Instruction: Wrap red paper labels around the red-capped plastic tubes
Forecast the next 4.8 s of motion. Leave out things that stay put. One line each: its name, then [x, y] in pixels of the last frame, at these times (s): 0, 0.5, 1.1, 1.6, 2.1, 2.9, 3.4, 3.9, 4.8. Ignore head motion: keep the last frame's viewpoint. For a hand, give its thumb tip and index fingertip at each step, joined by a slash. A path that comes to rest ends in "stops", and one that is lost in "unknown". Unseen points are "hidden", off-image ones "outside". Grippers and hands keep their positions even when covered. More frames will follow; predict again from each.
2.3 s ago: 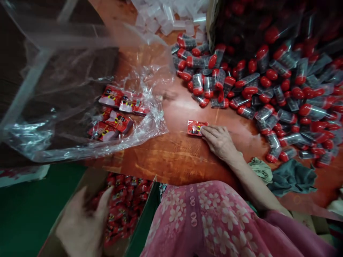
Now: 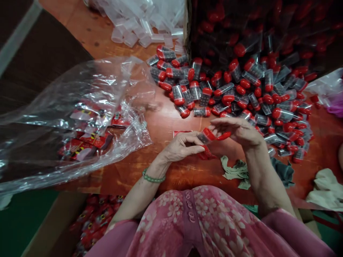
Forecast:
red printed label sleeve: [205, 152] [206, 155] hidden hidden hidden [215, 156] hidden hidden [213, 169]
red-capped clear plastic tube: [206, 136] [206, 137] [204, 149] [204, 144] [204, 144] [215, 146] hidden hidden [223, 152]
left hand: [207, 149]/[206, 153] [206, 150]/[207, 155] [199, 158]/[206, 164] [207, 157]/[207, 161] [207, 154]/[210, 160] [214, 151]/[217, 152] [211, 150]/[214, 155] [209, 155]/[217, 153] [216, 164]/[216, 167]
right hand: [227, 135]/[209, 125] [210, 133]/[204, 129] [209, 144]/[206, 143] [203, 149]/[200, 132] [204, 146]/[201, 135] [221, 132]/[204, 140] [202, 134]/[198, 134] [194, 134]/[194, 136] [220, 153]/[219, 144]

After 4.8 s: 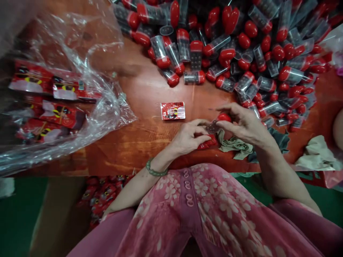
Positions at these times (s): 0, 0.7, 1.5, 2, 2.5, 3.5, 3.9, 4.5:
red printed label sleeve: [207, 143] [205, 132] [191, 121] [187, 126] [187, 133] [187, 133] [188, 132] [186, 129]
red-capped clear plastic tube: [219, 123] [220, 111] [213, 116] [209, 125] [207, 132] [203, 125] [203, 119] hidden
left hand: [211, 137]/[211, 140] [207, 126]/[205, 130] [196, 125]/[193, 123] [194, 128]/[189, 128] [194, 135]/[193, 134] [193, 136]/[188, 136] [190, 136]/[187, 134] [185, 127]/[181, 125]
right hand: [216, 123]/[215, 114] [226, 106]/[226, 97] [207, 126]/[202, 110] [207, 130]/[194, 126] [205, 140]/[197, 140] [204, 138]/[189, 135] [202, 134]/[195, 129] unknown

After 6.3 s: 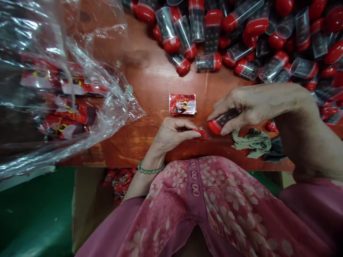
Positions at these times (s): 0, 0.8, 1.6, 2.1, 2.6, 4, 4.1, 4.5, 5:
red printed label sleeve: [200, 133] [193, 119] [193, 119] [194, 117] [190, 120] [189, 129] [190, 130] [186, 127] [185, 104]
red-capped clear plastic tube: [222, 121] [215, 105] [216, 107] [222, 104] [213, 106] [215, 128] [214, 128] [209, 120] [211, 111]
left hand: [204, 135]/[200, 133] [196, 116]/[189, 116] [196, 120]/[191, 122] [196, 120]/[191, 118] [192, 121]/[188, 121] [199, 131]/[195, 130] [200, 132]/[197, 132] [195, 126]/[196, 128] [198, 112]/[200, 115]
right hand: [212, 114]/[215, 119] [203, 116]/[207, 105] [199, 114]/[211, 101] [201, 113]/[207, 102] [193, 119]/[203, 106] [209, 139]/[202, 135] [208, 139]/[204, 137] [202, 130]/[199, 124] [202, 111]/[201, 110]

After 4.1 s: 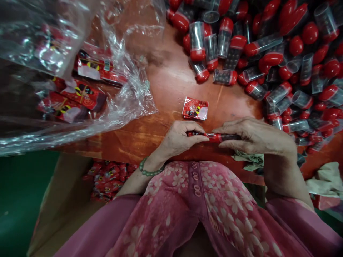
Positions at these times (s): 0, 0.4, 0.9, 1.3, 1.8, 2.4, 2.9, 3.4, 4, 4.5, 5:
red printed label sleeve: [200, 135] [199, 131] [202, 110] [206, 104] [206, 103] [212, 100] [213, 95] [205, 96] [202, 97] [207, 90] [201, 90]
red-capped clear plastic tube: [225, 137] [225, 129] [225, 121] [223, 120] [223, 123] [226, 120] [225, 118] [220, 116] [216, 119] [217, 113] [211, 109]
left hand: [211, 138]/[207, 138] [209, 132]/[206, 134] [214, 120]/[212, 122] [217, 116]/[213, 118] [220, 115]/[210, 113] [222, 113]/[216, 121] [223, 110]/[216, 119] [221, 109]/[214, 114] [215, 109]/[211, 111] [217, 106]/[215, 113] [210, 100]/[207, 106]
right hand: [218, 146]/[213, 144] [217, 137]/[213, 131] [218, 120]/[214, 118] [225, 115]/[218, 117] [212, 125]/[216, 114] [219, 122]/[219, 112] [217, 117]/[224, 109] [211, 118]/[217, 108] [213, 123]/[213, 116] [215, 116]/[216, 107] [211, 114]/[209, 99]

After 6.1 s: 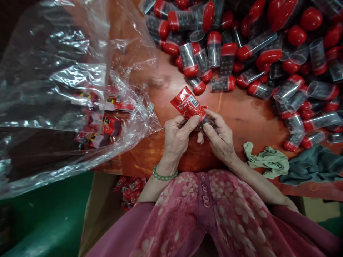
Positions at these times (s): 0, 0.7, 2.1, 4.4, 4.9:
red printed label sleeve: [188, 105] [183, 108] [192, 99] [242, 130] [223, 118]
red-capped clear plastic tube: [204, 121] [202, 124] [204, 115] [247, 152] [227, 143]
left hand: [201, 117]/[203, 122] [199, 118]/[197, 113] [200, 112]/[201, 120] unknown
right hand: [205, 126]/[200, 111] [197, 131]/[201, 117] [200, 118]/[200, 108] [257, 162]/[247, 149] [235, 153]/[230, 146]

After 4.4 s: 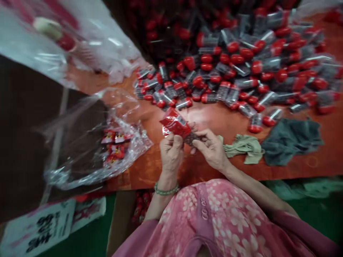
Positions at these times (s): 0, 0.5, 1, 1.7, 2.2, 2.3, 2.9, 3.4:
red printed label sleeve: [176, 124] [168, 121] [163, 122] [166, 127] [154, 129] [153, 129] [156, 127] [162, 128]
red-capped clear plastic tube: [189, 137] [177, 136] [172, 136] [173, 136] [168, 136] [168, 137] [171, 134] [176, 135]
right hand: [193, 140]/[195, 137] [179, 139]/[184, 138] [174, 140]/[179, 139] [173, 136]/[179, 137] [169, 138]/[173, 136] [168, 140]/[170, 136] [171, 139]/[172, 136] [173, 140]/[178, 138]

